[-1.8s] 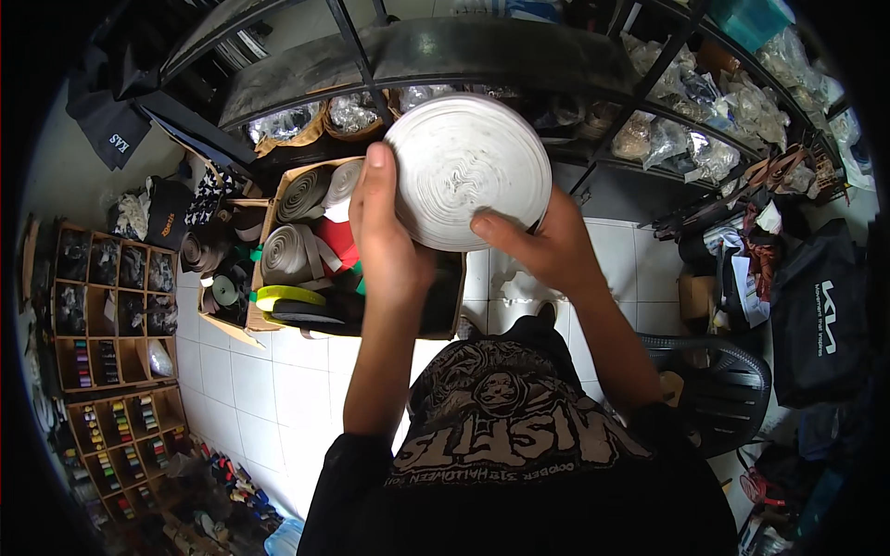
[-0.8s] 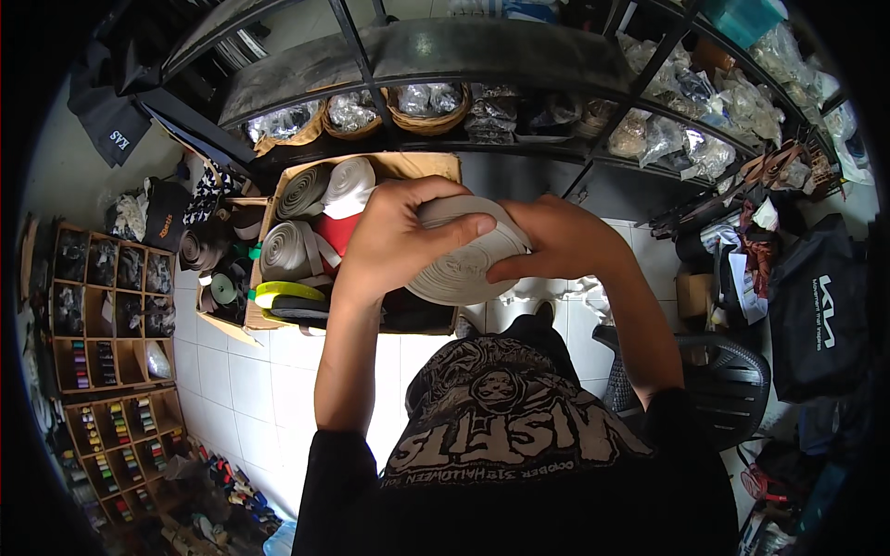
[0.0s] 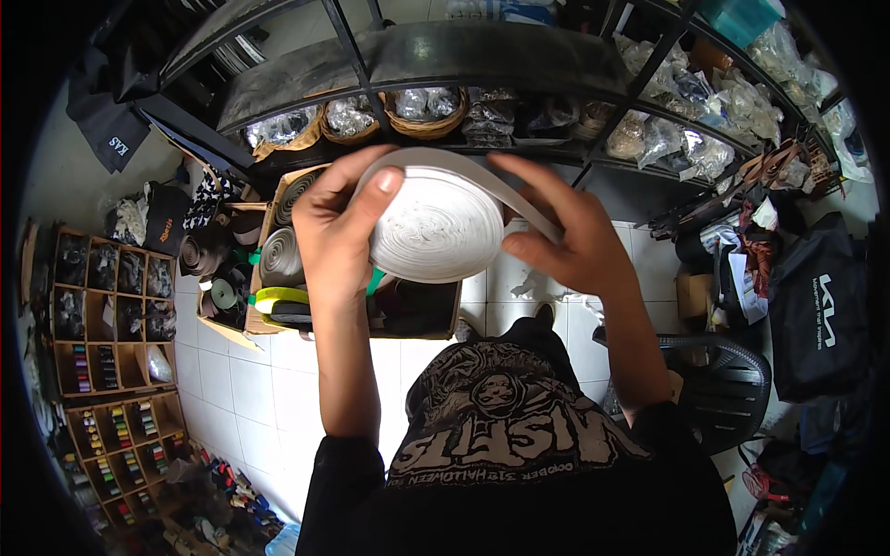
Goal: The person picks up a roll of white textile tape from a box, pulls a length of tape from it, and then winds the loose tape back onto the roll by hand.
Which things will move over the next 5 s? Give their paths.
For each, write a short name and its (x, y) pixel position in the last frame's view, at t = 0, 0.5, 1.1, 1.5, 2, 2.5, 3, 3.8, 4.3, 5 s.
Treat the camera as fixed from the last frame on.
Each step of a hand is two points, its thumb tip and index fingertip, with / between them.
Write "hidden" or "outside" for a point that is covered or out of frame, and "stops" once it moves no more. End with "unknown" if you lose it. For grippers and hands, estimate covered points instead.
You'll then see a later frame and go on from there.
roll of white textile tape: (432, 218) (441, 181) (467, 251) (461, 257) (439, 211) (456, 246) (413, 227) (450, 251) (450, 251) (442, 255)
left hand: (391, 169)/(387, 149) (350, 173)/(376, 151) (467, 266)/(458, 214) (467, 253)/(459, 210) (361, 184)/(371, 161) (461, 239)/(451, 206) (391, 210)/(371, 177) (443, 231)/(430, 173) (459, 245)/(448, 198) (447, 252)/(429, 217)
right hand: (497, 245)/(497, 166) (464, 210)/(491, 153) (489, 290)/(484, 204) (487, 289)/(480, 162) (453, 262)/(478, 166) (475, 281)/(480, 217) (499, 262)/(506, 161) (473, 284)/(482, 223) (477, 288)/(484, 223) (489, 281)/(494, 214)

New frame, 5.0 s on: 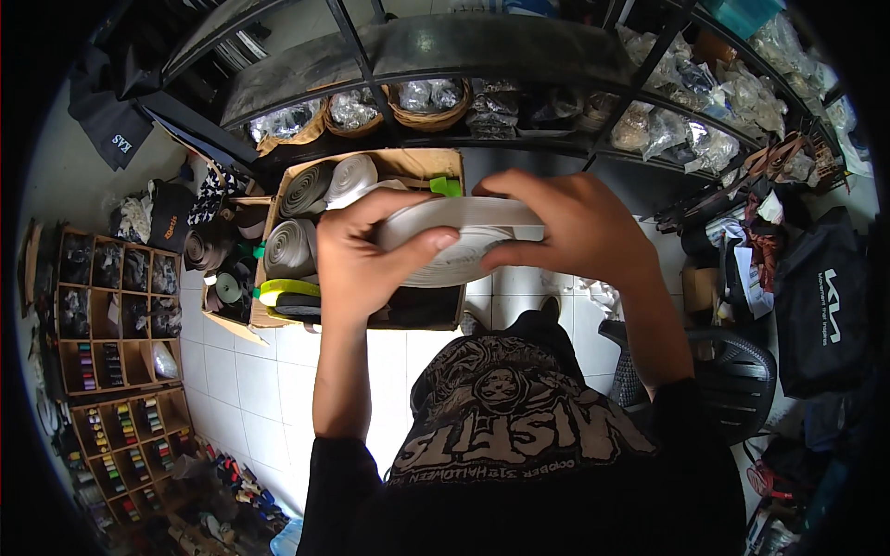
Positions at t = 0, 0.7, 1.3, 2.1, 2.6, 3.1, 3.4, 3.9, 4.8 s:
roll of white textile tape: (446, 242) (449, 190) (473, 238) (452, 195) (471, 231) (444, 152) (453, 150) (449, 240) (459, 236)
left hand: (451, 238)/(432, 203) (347, 170)/(381, 160) (474, 217)/(464, 194) (385, 178)/(400, 156) (488, 230)/(478, 188) (371, 125)/(401, 113) (370, 132)/(409, 117) (462, 226)/(447, 203) (462, 209)/(452, 191)
right hand: (494, 268)/(499, 201) (465, 214)/(501, 133) (482, 263)/(494, 131) (472, 233)/(487, 166) (490, 267)/(500, 152) (472, 206)/(527, 87) (473, 181)/(503, 116) (469, 275)/(468, 145) (478, 265)/(468, 147)

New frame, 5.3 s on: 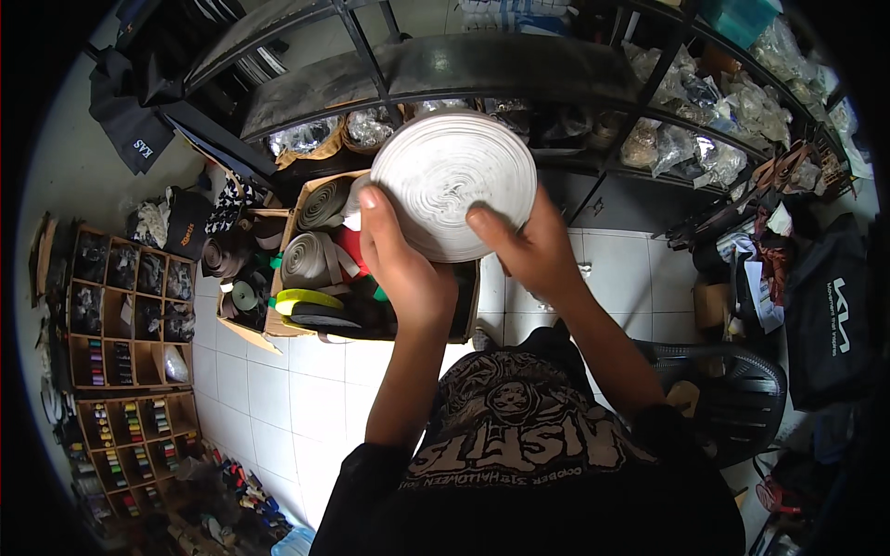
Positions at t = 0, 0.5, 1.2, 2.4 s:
roll of white textile tape: (453, 186) (477, 260) (470, 220) (480, 234)
left hand: (349, 188)/(398, 163) (489, 264)/(475, 222) (444, 197)/(438, 164) (485, 242)/(469, 189)
right hand: (472, 224)/(484, 168) (495, 287)/(504, 234) (499, 248)/(506, 193) (495, 265)/(506, 201)

